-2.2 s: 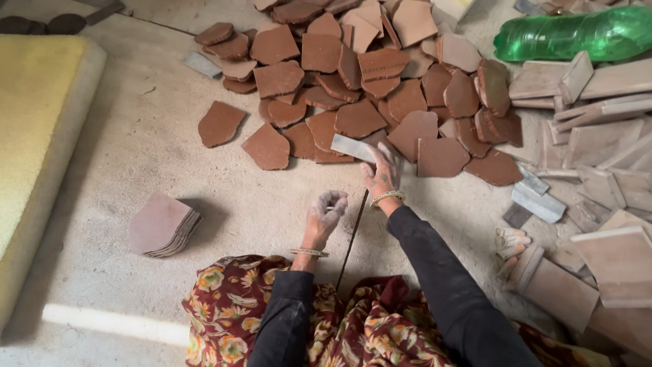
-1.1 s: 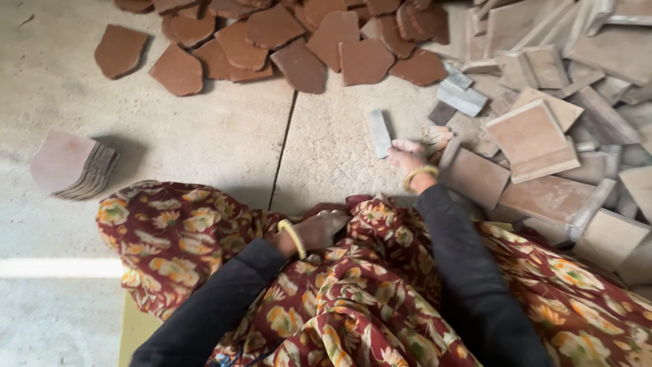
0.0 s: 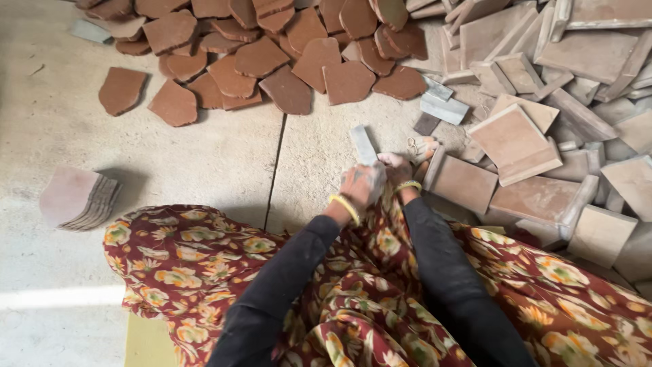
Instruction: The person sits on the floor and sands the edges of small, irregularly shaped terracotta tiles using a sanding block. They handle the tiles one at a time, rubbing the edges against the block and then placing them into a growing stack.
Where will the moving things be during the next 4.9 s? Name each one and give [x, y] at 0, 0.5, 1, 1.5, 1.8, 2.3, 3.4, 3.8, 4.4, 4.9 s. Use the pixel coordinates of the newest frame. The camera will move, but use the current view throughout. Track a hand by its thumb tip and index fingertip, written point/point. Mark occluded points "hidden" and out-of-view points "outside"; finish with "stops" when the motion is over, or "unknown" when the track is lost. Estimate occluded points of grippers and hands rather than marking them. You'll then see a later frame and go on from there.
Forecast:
grey sanding block: [363, 145] [365, 146] [362, 153] [362, 162] [361, 169] [361, 168] [343, 152] [331, 177] [320, 181] [321, 171]
shield-shaped terracotta tile: [286, 91] [286, 91] [286, 91] [286, 91] [291, 93] [298, 167] [301, 163] [301, 144] [300, 135] [300, 135]
left hand: [382, 178]/[383, 162] [364, 211]/[365, 217] [381, 218]/[378, 238] [343, 176]/[338, 176] [287, 93]/[278, 98] [304, 135]/[309, 125] [306, 182]/[290, 164] [299, 173]/[288, 149] [311, 181]/[308, 175] [314, 158]/[309, 150]
right hand: [367, 152]/[369, 143] [367, 149]/[370, 143] [365, 159]/[366, 156] [376, 166]/[374, 162] [373, 174]/[374, 169] [374, 176]/[376, 171] [341, 150]/[344, 141] [332, 178]/[334, 164] [323, 181]/[319, 178] [321, 163]/[321, 158]

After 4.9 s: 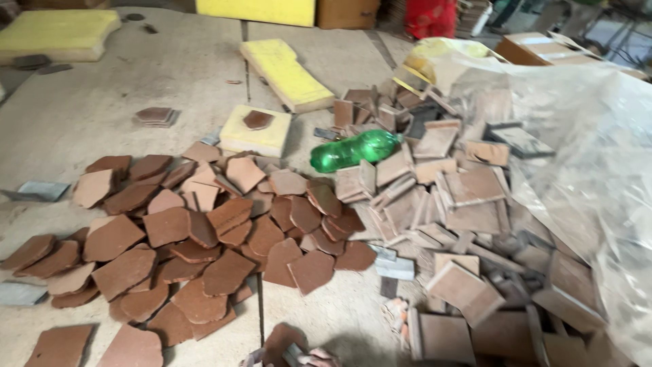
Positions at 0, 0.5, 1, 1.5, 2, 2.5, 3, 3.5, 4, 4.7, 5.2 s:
grey sanding block: [294, 355] [314, 346] [311, 358] [292, 330] [299, 343] [345, 333] [305, 361] [285, 349] outside [271, 333] [282, 331]
shield-shaped terracotta tile: [284, 343] [284, 343] [284, 343] [284, 343] [284, 343] [284, 330] [290, 359] stops
left hand: [283, 340]/[275, 332] outside/[257, 364] outside/[270, 347] outside/[280, 351] outside/[277, 354] [318, 340]/[284, 297] outside/[266, 358] outside outside/[247, 346] outside/[249, 359] outside/[255, 346]
right hand: [292, 346]/[291, 338] [314, 348]/[299, 325] outside/[306, 359] [293, 366]/[285, 335] outside/[292, 349] [339, 341]/[336, 316] outside outside outside outside/[261, 345] outside/[272, 334]

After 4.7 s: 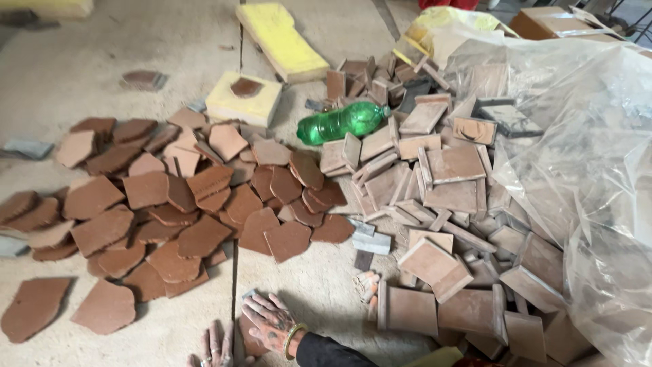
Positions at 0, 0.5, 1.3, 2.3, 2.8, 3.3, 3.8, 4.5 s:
grey sanding block: [251, 298] [262, 296] [276, 312] [260, 287] [258, 311] [260, 318] [257, 292] [270, 302]
left hand: [256, 355]/[231, 320] [260, 344]/[238, 309] [271, 347]/[247, 313] [273, 350]/[231, 312] [273, 344]/[227, 308] [270, 347]/[227, 306] [280, 350]/[233, 310] [278, 349]/[235, 306]
right hand: [248, 334]/[241, 308] [252, 330]/[252, 299] [266, 341]/[261, 311] [261, 322]/[252, 296] [268, 342]/[255, 317] [268, 343]/[252, 322] [269, 329]/[256, 307] [272, 331]/[263, 305]

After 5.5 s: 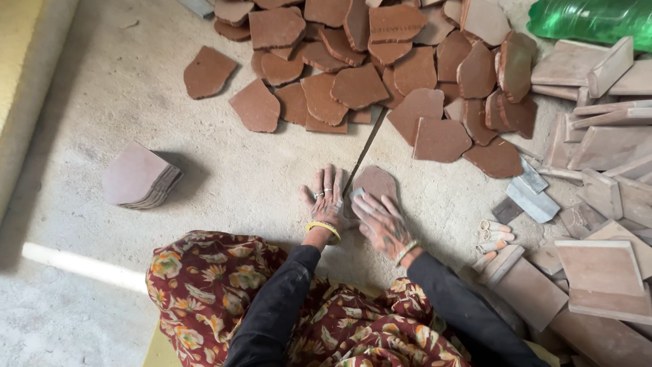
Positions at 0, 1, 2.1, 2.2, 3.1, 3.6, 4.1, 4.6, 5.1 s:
grey sanding block: [360, 196] [382, 184] [362, 169] [360, 190] [361, 188] [359, 174] [383, 169] [383, 204] [381, 206]
shield-shaped terracotta tile: [374, 189] [374, 189] [374, 189] [374, 189] [374, 189] [374, 189] [374, 189] [384, 189] [401, 218]
left hand: [361, 224]/[339, 168] [357, 229]/[351, 176] [355, 229]/[340, 172] [350, 226]/[341, 170] [346, 222]/[341, 174] [351, 216]/[341, 165] [361, 226]/[340, 171] [366, 200]/[395, 169] [357, 241]/[350, 187]
right hand: [361, 218]/[354, 195] [366, 208]/[379, 186] [357, 201]/[359, 179] [355, 208]/[354, 185] [357, 209]/[357, 186] [357, 199]/[357, 179] [367, 203]/[370, 182] [371, 223]/[377, 198] [366, 232]/[375, 209]

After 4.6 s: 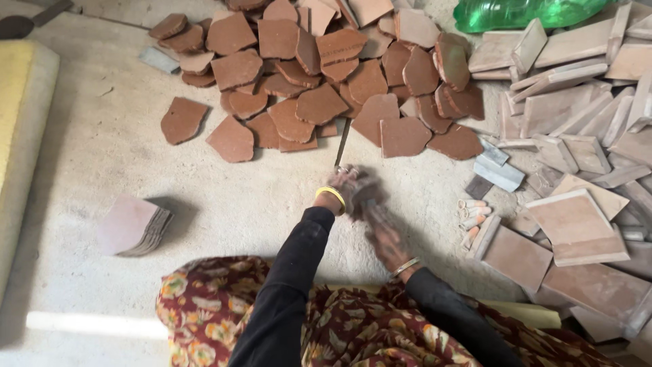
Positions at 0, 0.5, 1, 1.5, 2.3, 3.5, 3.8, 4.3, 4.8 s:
grey sanding block: [371, 209] [369, 211] [370, 210] [365, 203] [385, 199] [373, 198] [374, 181] [367, 199] [355, 194]
shield-shaped terracotta tile: [365, 192] [382, 212] [382, 212] [382, 212] [361, 188] [360, 201] stops
left hand: [354, 209]/[376, 175] [354, 250]/[338, 200] [361, 260]/[356, 205] [344, 225]/[344, 176] [359, 196]/[343, 163] [366, 238]/[338, 187] [364, 237]/[339, 186] [360, 235]/[340, 185] [348, 223]/[323, 181]
right hand: [364, 229]/[364, 205] [361, 238]/[365, 215] [356, 236]/[350, 225] [358, 224]/[361, 198] [380, 209]/[386, 191] [369, 226]/[370, 201] [369, 215]/[369, 192] [365, 216]/[363, 192] [359, 224]/[352, 201]

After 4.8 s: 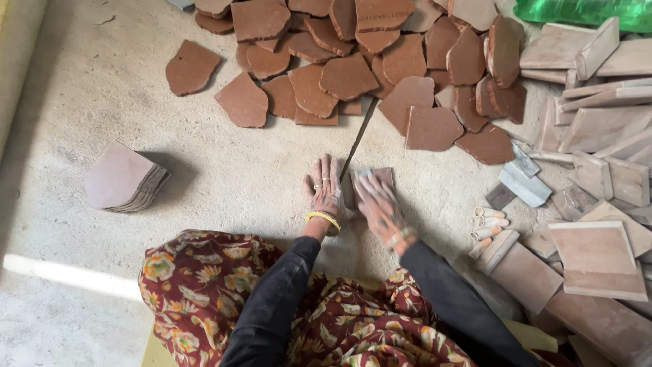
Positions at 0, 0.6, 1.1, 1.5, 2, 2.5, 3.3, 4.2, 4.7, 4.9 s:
grey sanding block: [364, 178] [380, 165] [358, 185] [377, 171] [381, 181] [360, 193] [361, 188] [359, 198] [358, 180] [379, 168]
left hand: [350, 205]/[332, 159] [358, 221]/[329, 165] [356, 221]/[335, 162] [361, 217]/[346, 169] [359, 216]/[347, 168] [349, 219]/[322, 156] [346, 223]/[327, 157] [344, 226]/[326, 158] [333, 212]/[326, 152] [341, 223]/[325, 158]
right hand: [362, 209]/[359, 185] [367, 186]/[373, 159] [357, 199]/[364, 170] [370, 200]/[380, 171] [372, 204]/[384, 176] [358, 210]/[357, 180] [362, 221]/[365, 192] [360, 205]/[369, 176] [358, 206]/[362, 177] [367, 200]/[376, 175]

